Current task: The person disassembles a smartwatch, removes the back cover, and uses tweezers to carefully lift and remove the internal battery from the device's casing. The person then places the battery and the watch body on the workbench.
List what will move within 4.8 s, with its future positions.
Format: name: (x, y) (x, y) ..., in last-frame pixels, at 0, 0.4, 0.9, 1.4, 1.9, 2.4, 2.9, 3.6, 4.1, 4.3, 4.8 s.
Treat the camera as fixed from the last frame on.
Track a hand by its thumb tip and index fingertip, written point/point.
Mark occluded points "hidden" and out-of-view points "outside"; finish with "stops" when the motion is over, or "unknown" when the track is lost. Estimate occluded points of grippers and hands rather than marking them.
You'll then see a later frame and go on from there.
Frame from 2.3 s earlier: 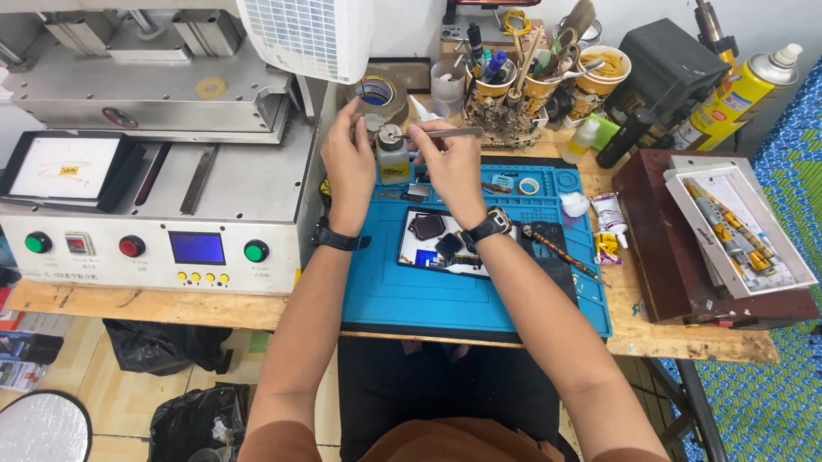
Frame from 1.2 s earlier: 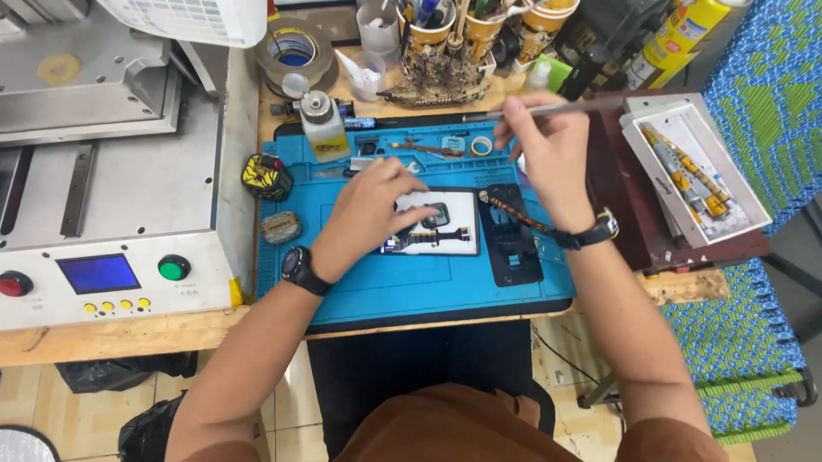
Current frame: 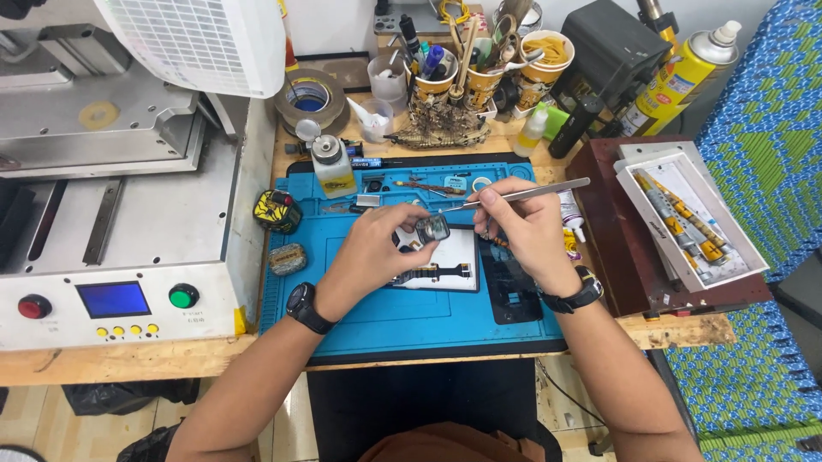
metal tweezers: (516, 195) (510, 203) (507, 204) (505, 208) (507, 207) (506, 210) (506, 213) (505, 220) (495, 236) (493, 237) (494, 229)
opened black smartwatch body: (432, 230) (415, 207) (418, 210) (418, 211) (421, 212) (419, 209) (418, 208) (414, 214) (407, 218) stops
left hand: (432, 245)/(429, 214) (416, 230)/(416, 190) (420, 234)/(416, 197) (421, 236)/(416, 200) (423, 236)/(416, 200) (421, 232)/(419, 192) (421, 233)/(419, 193) (420, 227)/(423, 198) (414, 221)/(417, 205) stops
right hand: (481, 190)/(471, 200) (470, 201)/(461, 208) (465, 202)/(457, 210) (465, 203)/(456, 208) (466, 204)/(457, 209) (463, 206)/(455, 207) (463, 209)/(454, 205) (460, 213)/(450, 215) (447, 226)/(440, 225) (446, 228)/(439, 226) (453, 226)/(445, 220)

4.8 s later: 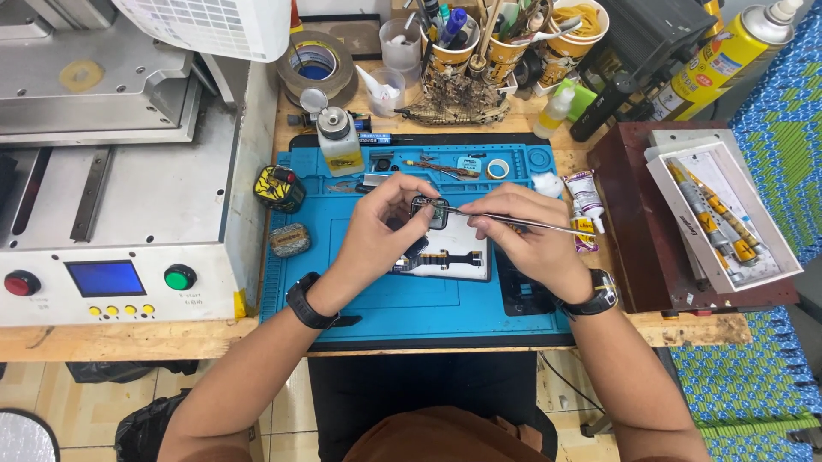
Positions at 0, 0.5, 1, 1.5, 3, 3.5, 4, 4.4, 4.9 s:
metal tweezers: (519, 221) (521, 221) (521, 221) (525, 215) stops
left hand: (429, 211)/(436, 192) (429, 211)/(436, 193) (428, 211)/(436, 193) (441, 223)/(442, 190) stops
right hand: (473, 215)/(465, 209) (475, 214)/(465, 209) (475, 216)/(467, 211) (479, 209)/(468, 209) (481, 206)/(470, 210) stops

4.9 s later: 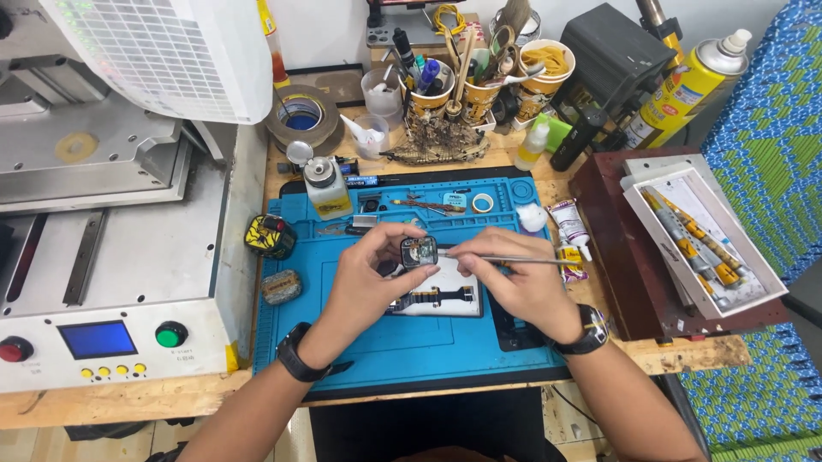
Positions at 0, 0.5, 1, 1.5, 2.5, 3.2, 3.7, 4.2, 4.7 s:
metal tweezers: (509, 259) (508, 254) (493, 249) (496, 251) (514, 250) (521, 258) stops

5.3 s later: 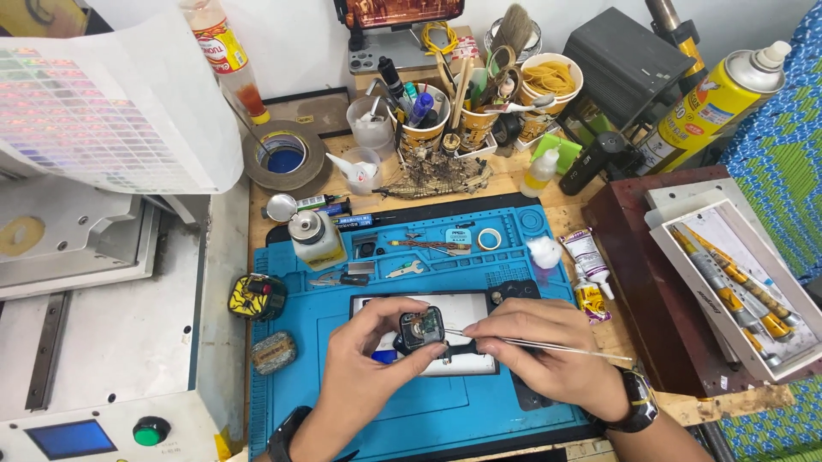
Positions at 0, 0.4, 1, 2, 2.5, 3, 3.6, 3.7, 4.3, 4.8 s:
metal tweezers: (537, 344) (536, 353) (529, 347) (527, 362) (523, 363) (519, 364) (519, 371) (517, 371) (522, 366) (522, 363)
opened black smartwatch body: (421, 329) (419, 333) (416, 330) (415, 334) stops
left hand: (440, 348)/(424, 309) (441, 355)/(427, 311) (427, 343)/(421, 304) (419, 339)/(422, 311) (418, 341)/(421, 311) (415, 339)/(415, 310) (415, 341)/(414, 314) (415, 340)/(413, 313) (416, 340)/(416, 314) (421, 347)/(418, 310)
right hand: (481, 342)/(469, 334) (482, 352)/(470, 340) (474, 341)/(463, 344) (472, 352)/(459, 353) (467, 354)/(454, 354) (463, 353)/(456, 353) (458, 357)/(451, 358) (457, 357)/(450, 357) (461, 355)/(453, 353) (464, 353)/(456, 352)

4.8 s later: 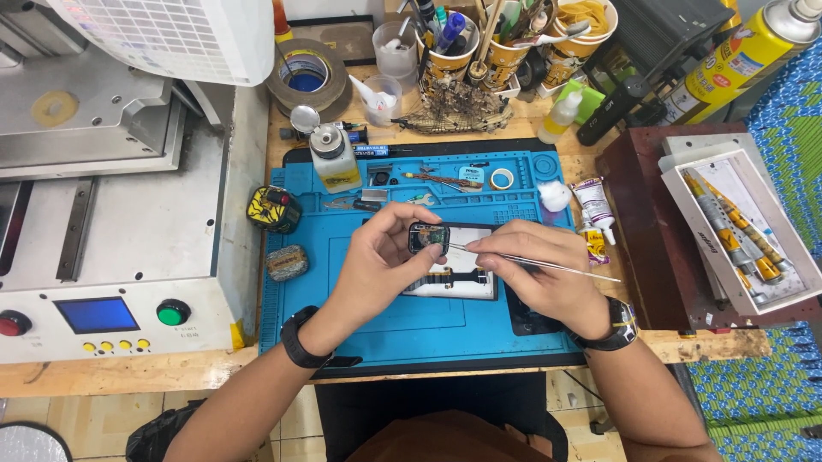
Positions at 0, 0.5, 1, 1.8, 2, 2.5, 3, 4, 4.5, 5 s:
metal tweezers: (533, 262) (533, 262) (533, 263) (535, 260) (536, 258) (540, 255) (538, 257) (536, 263) (550, 267) (560, 256)
opened black smartwatch body: (429, 239) (428, 232) (431, 238) (431, 238) (433, 241) (435, 242) (433, 240) (435, 243) (439, 250) (450, 247)
left hand: (437, 251)/(437, 217) (441, 253)/(433, 209) (445, 258)/(436, 215) (445, 256)/(437, 216) (447, 259)/(438, 217) (448, 262)/(440, 221) (447, 259)/(439, 218) (449, 261)/(441, 220) (451, 268)/(443, 228) (459, 266)/(453, 226)
right hand: (480, 250)/(472, 250) (480, 244)/(471, 241) (478, 241)/(467, 242) (481, 238)/(470, 240) (484, 237)/(473, 238) (490, 237)/(479, 238) (488, 240)/(476, 241) (483, 245)/(474, 248) (494, 250)/(482, 251) (504, 241)/(489, 243)

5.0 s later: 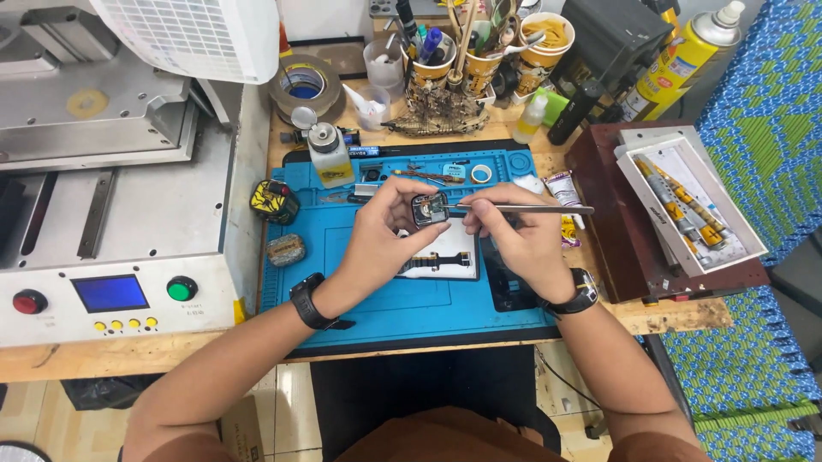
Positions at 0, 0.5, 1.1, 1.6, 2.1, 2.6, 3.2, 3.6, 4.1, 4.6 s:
metal tweezers: (523, 209) (509, 203) (507, 206) (510, 204) (511, 202) (510, 206) (501, 225) (500, 227) (496, 226) (490, 227)
right hand: (475, 199)/(463, 202) (465, 199)/(459, 211) (462, 202)/(455, 212) (466, 201)/(457, 209) (470, 197)/(460, 205) (467, 199)/(457, 205) (452, 214)/(443, 220) (447, 216)/(439, 223) stops

